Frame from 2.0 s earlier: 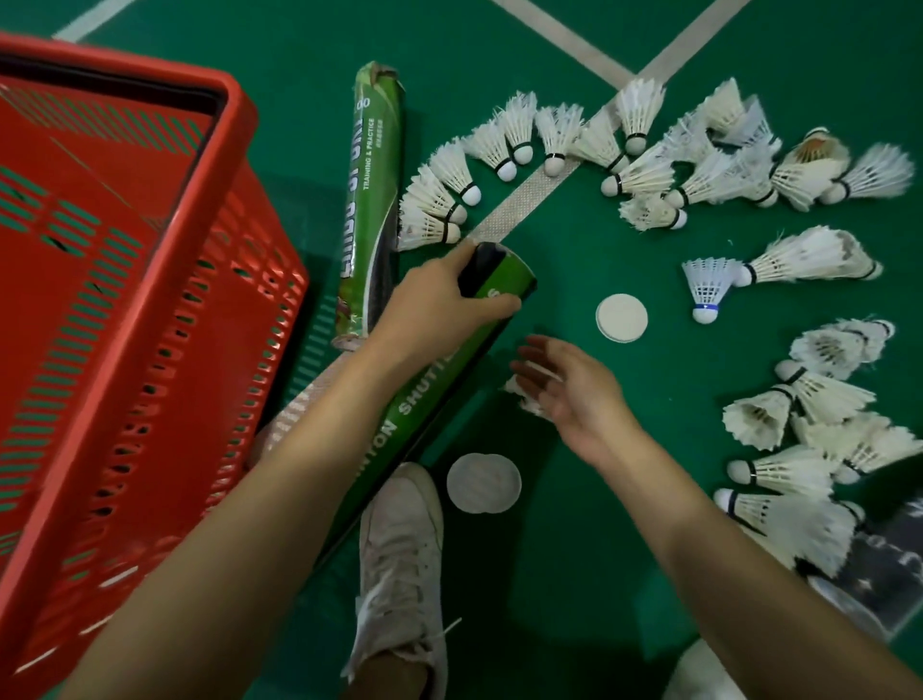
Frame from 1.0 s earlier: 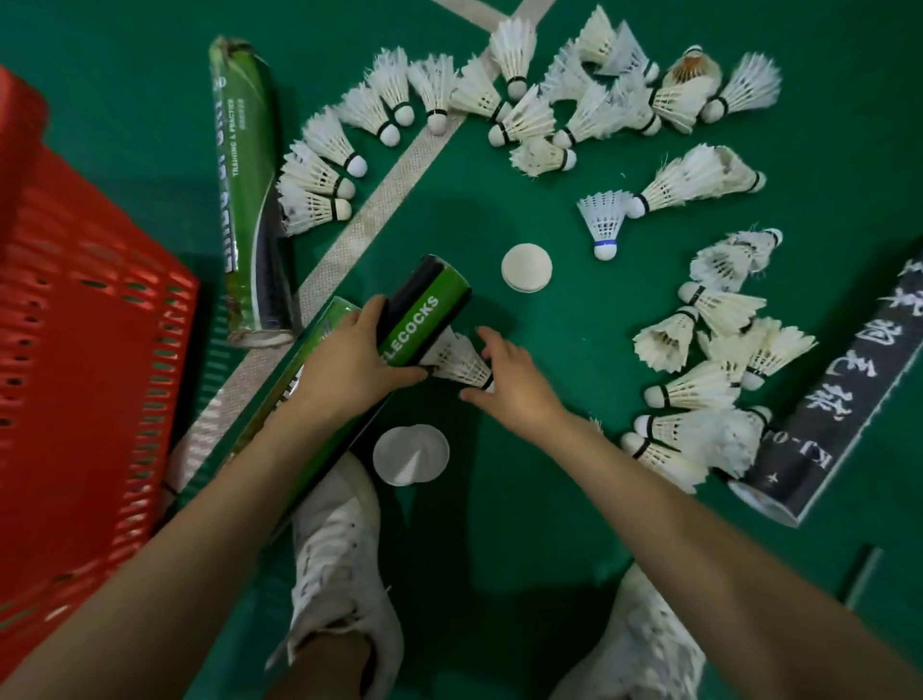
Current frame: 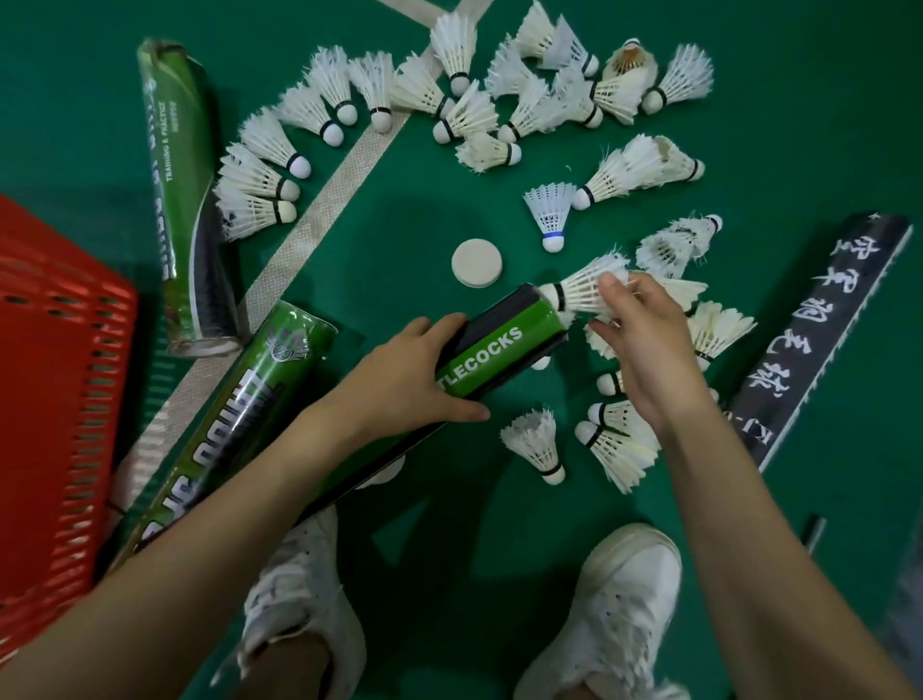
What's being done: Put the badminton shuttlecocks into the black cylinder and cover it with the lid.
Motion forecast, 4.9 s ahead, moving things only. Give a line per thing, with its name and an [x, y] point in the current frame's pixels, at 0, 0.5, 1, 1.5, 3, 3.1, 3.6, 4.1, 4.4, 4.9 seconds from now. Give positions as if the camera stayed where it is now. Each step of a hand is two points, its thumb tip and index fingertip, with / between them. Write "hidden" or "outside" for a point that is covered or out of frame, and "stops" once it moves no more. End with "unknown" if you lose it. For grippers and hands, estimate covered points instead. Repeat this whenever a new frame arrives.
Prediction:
green and black shuttlecock tube: [411, 411] [421, 409] [401, 370] [409, 290] [361, 364] [370, 362] [367, 412] [361, 416] [357, 413] [322, 446]
white feather shuttlecock: [584, 289] [606, 293] [594, 280] [560, 280] [615, 246] [596, 245] hidden hidden hidden hidden
white feather shuttlecock: [542, 359] [542, 359] [542, 359] [542, 359] [542, 359] [542, 359] [542, 359] [567, 260] hidden hidden
white feather shuttlecock: [535, 443] [535, 443] [535, 443] [535, 443] [535, 443] [535, 443] [535, 443] [535, 443] [535, 443] [544, 395]
left hand: [492, 413]/[469, 310] [505, 417]/[485, 313] [507, 269]/[455, 230] [367, 221]/[339, 273] [413, 382]/[395, 306] [419, 386]/[404, 308] [408, 432]/[386, 355] [420, 429]/[402, 342] [443, 421]/[405, 343] [415, 450]/[385, 395]
right hand: [598, 277]/[601, 300] [636, 285]/[625, 319] [607, 293]/[605, 287] [508, 340]/[544, 291] [618, 256]/[623, 254] [596, 262]/[592, 272] [552, 325]/[568, 290] [595, 253]/[583, 270] [576, 283]/[544, 288] [539, 400]/[546, 400]

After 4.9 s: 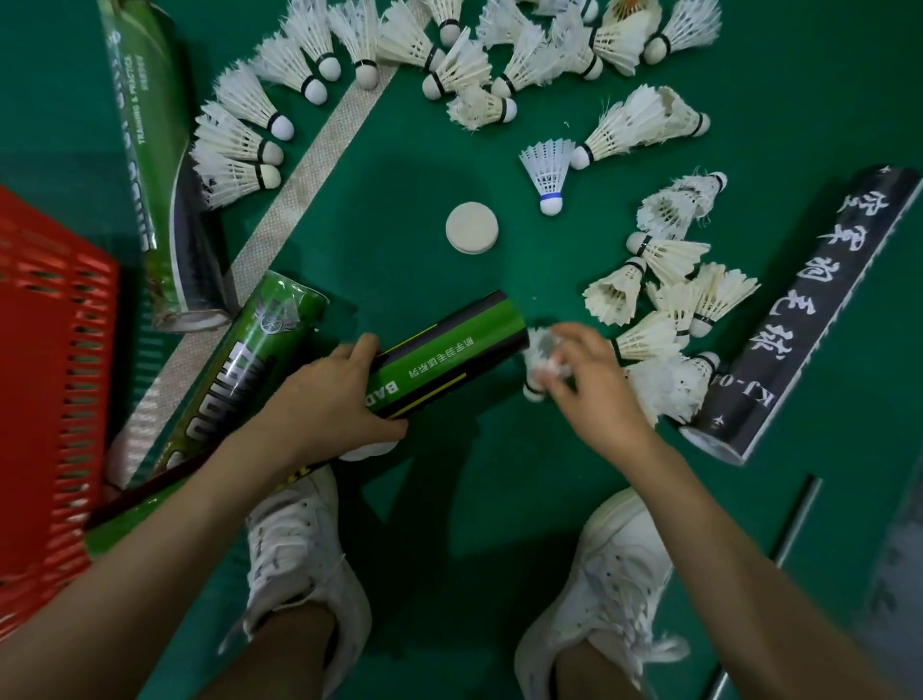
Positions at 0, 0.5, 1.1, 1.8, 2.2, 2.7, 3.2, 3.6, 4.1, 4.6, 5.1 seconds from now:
green and black shuttlecock tube: [317, 419] [358, 402] [395, 348] [339, 240] [350, 216] [338, 246] [331, 260] [353, 283] [354, 365] [358, 372] [368, 345]
white feather shuttlecock: [616, 293] [616, 293] [623, 279] [650, 54] [602, 75] hidden hidden hidden hidden hidden hidden
blue-banded plastic shuttlecock: [548, 175] [548, 175] [548, 175] [548, 175] [548, 175] [548, 175] [544, 170] [639, 119] hidden hidden hidden
white feather shuttlecock: [645, 341] [645, 341] [645, 341] [645, 341] [645, 341] [645, 341] [645, 341] [645, 341] [645, 341] [637, 309] [662, 275]
left hand: [413, 420]/[380, 366] [451, 399]/[425, 315] [482, 318]/[445, 265] [481, 165]/[434, 107] [473, 200]/[452, 120] [470, 205]/[429, 130] [476, 210]/[432, 144] [498, 257]/[469, 163] [507, 349]/[485, 274] [512, 355]/[485, 283] [499, 363]/[498, 278]
right hand: [538, 367]/[545, 368] [562, 265]/[542, 254] [611, 289]/[612, 252] [677, 78]/[670, 55] [608, 85]/[582, 93] [566, 181]/[590, 131] [556, 173]/[560, 164] [641, 128]/[643, 99] [624, 304]/[620, 297] [632, 327]/[637, 299] [621, 231]/[591, 246]

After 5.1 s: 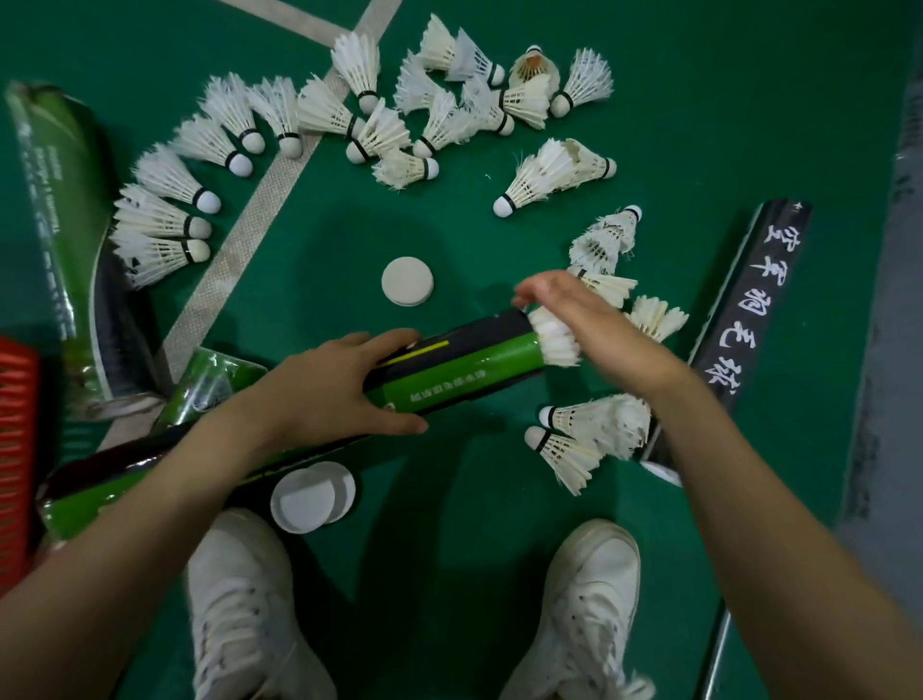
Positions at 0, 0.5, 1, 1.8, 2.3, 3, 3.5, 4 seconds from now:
green and black shuttlecock tube: [296, 421] [273, 458] [283, 453] [259, 421] [266, 467] [216, 482] [219, 475] [221, 462]
white feather shuttlecock: [586, 421] [586, 421] [554, 353] [523, 332] [473, 347] [493, 299] [480, 303] [430, 326]
left hand: [429, 424]/[427, 335] [434, 437]/[419, 358] [430, 431]/[409, 352] [383, 416]/[379, 328] [408, 421]/[412, 331] [419, 418]/[404, 327] [423, 398]/[398, 294] [420, 387]/[379, 296]
right hand: [532, 284]/[511, 296] [541, 378]/[553, 353] [546, 371]/[559, 340] [547, 249]/[523, 295] [456, 334]/[463, 319] [515, 286]/[520, 275] [490, 289]/[488, 278] [451, 297]/[446, 285]

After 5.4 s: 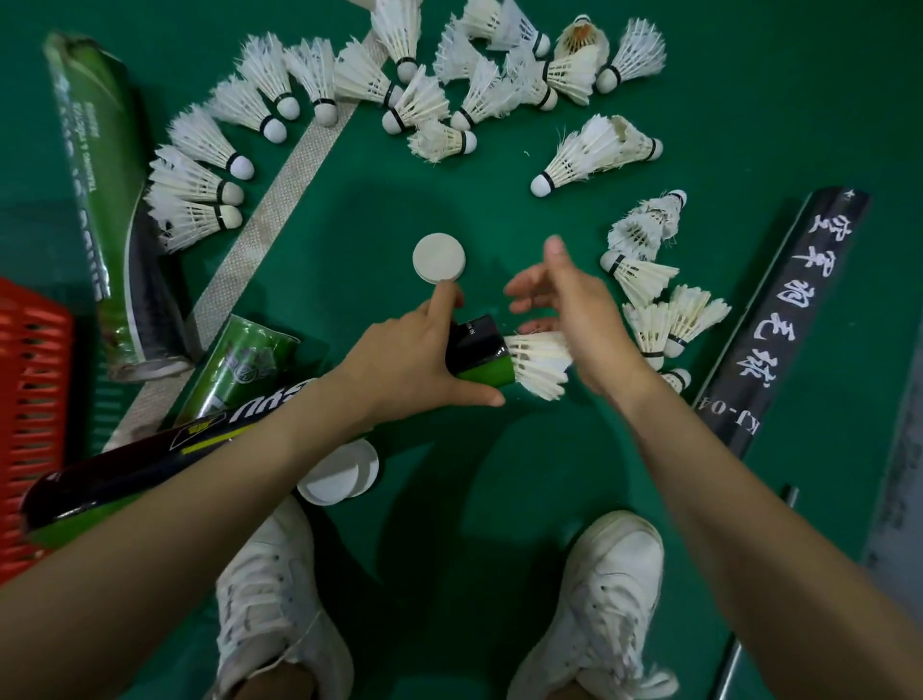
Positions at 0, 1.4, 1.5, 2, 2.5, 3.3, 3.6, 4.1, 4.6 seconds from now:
green and black shuttlecock tube: [274, 430] [277, 409] [267, 406] [269, 394] [269, 390] [264, 393] [262, 392] [268, 388] [273, 383]
white feather shuttlecock: [674, 382] [560, 306] [543, 291] [504, 268] [497, 281] [496, 291] hidden hidden hidden
white feather shuttlecock: [649, 331] [649, 331] [649, 331] [649, 331] [649, 331] [565, 279] [537, 263] [509, 265] [489, 256]
left hand: [509, 400]/[463, 306] [493, 376]/[470, 291] [485, 371]/[461, 279] [482, 332]/[421, 278] [486, 333]/[429, 276] [482, 341]/[430, 282] [481, 338]/[430, 278] [487, 323]/[428, 264] [492, 320]/[434, 261]
right hand: [551, 239]/[508, 290] [582, 303]/[579, 280] [564, 287]/[562, 262] [537, 273]/[522, 259] [572, 306]/[578, 294] [640, 331]/[623, 324] [568, 251]/[566, 240] [525, 265]/[497, 263] [501, 247]/[468, 250]

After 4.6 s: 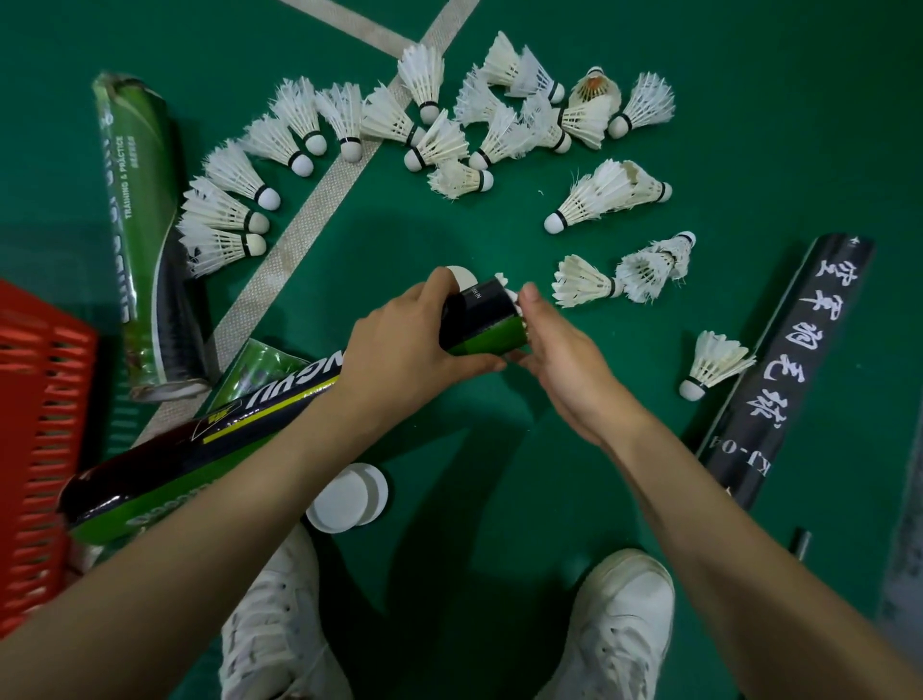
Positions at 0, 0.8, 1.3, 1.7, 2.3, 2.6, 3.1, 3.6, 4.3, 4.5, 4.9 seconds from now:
green and black shuttlecock tube: [296, 411] [283, 417] [274, 418] [288, 422] [291, 421] [285, 429] [294, 436] [266, 456] [368, 437] [378, 425] [372, 429]
white feather shuttlecock: [583, 281] [577, 261] [525, 270] hidden hidden hidden hidden hidden hidden hidden hidden
frayed white shuttlecock: [642, 274] [642, 274] [642, 274] [642, 274] [642, 274] [642, 274] [642, 274] [642, 274] [642, 274] [642, 270] [599, 278]
left hand: [510, 356]/[454, 297] [495, 357]/[442, 304] [482, 348]/[428, 295] [507, 346]/[448, 292] [504, 344]/[445, 291] [498, 359]/[440, 308] [486, 388]/[452, 309] [431, 390]/[397, 299] [512, 389]/[484, 297] [528, 388]/[504, 296] [507, 393]/[479, 299]
right hand: [520, 286]/[487, 287] [592, 306]/[573, 269] [546, 273]/[546, 267] [501, 285]/[484, 288] [487, 282]/[475, 289] [483, 308]/[503, 300] [493, 303]/[505, 299] [439, 322]/[455, 303] [606, 309]/[612, 285] [626, 313]/[638, 273] [612, 284]/[619, 286]

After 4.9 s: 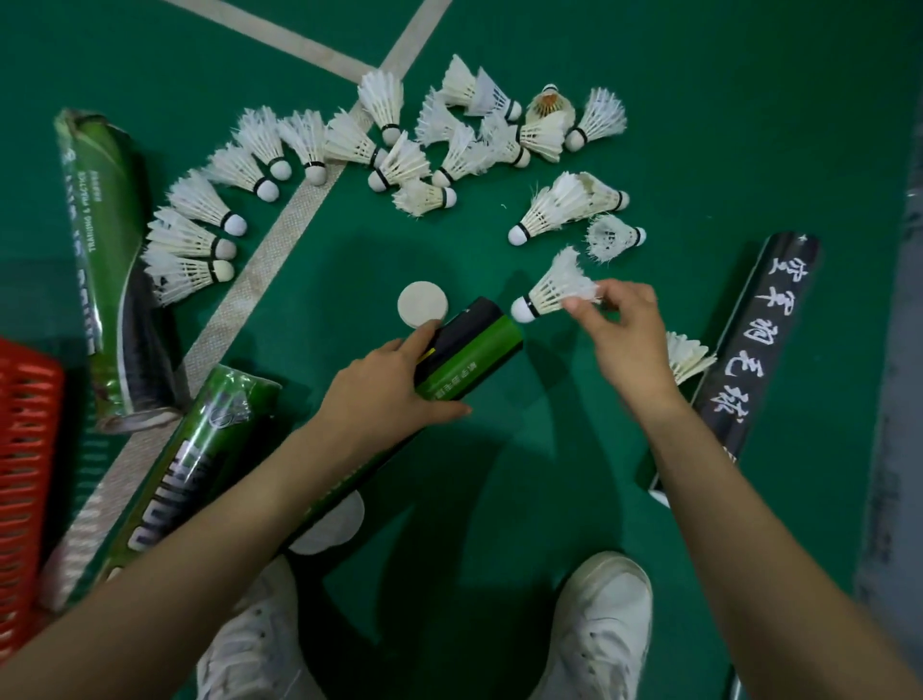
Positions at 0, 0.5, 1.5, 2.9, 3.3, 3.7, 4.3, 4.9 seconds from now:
green and black shuttlecock tube: [339, 447] [337, 439] [242, 477] [260, 470] [242, 464] [242, 448] [251, 470] [229, 468]
white round lid: [423, 305] [423, 305] [423, 305] [424, 321] [426, 301] [436, 268] [414, 278] [416, 292]
frayed white shuttlecock: [555, 287] [500, 306] [426, 362] stops
left hand: [471, 403]/[441, 313] [469, 407]/[442, 304] [364, 414]/[325, 332] [387, 418]/[350, 325] [403, 411]/[368, 307] [416, 377]/[376, 278] [414, 378]/[368, 288] [389, 385]/[347, 286]
right hand: [567, 292]/[576, 293] [511, 304]/[490, 321] [460, 304]/[471, 269] [411, 284]/[398, 273] [388, 293]/[374, 269] [376, 287]/[384, 231] [404, 252]/[381, 250] [369, 296]/[385, 274]

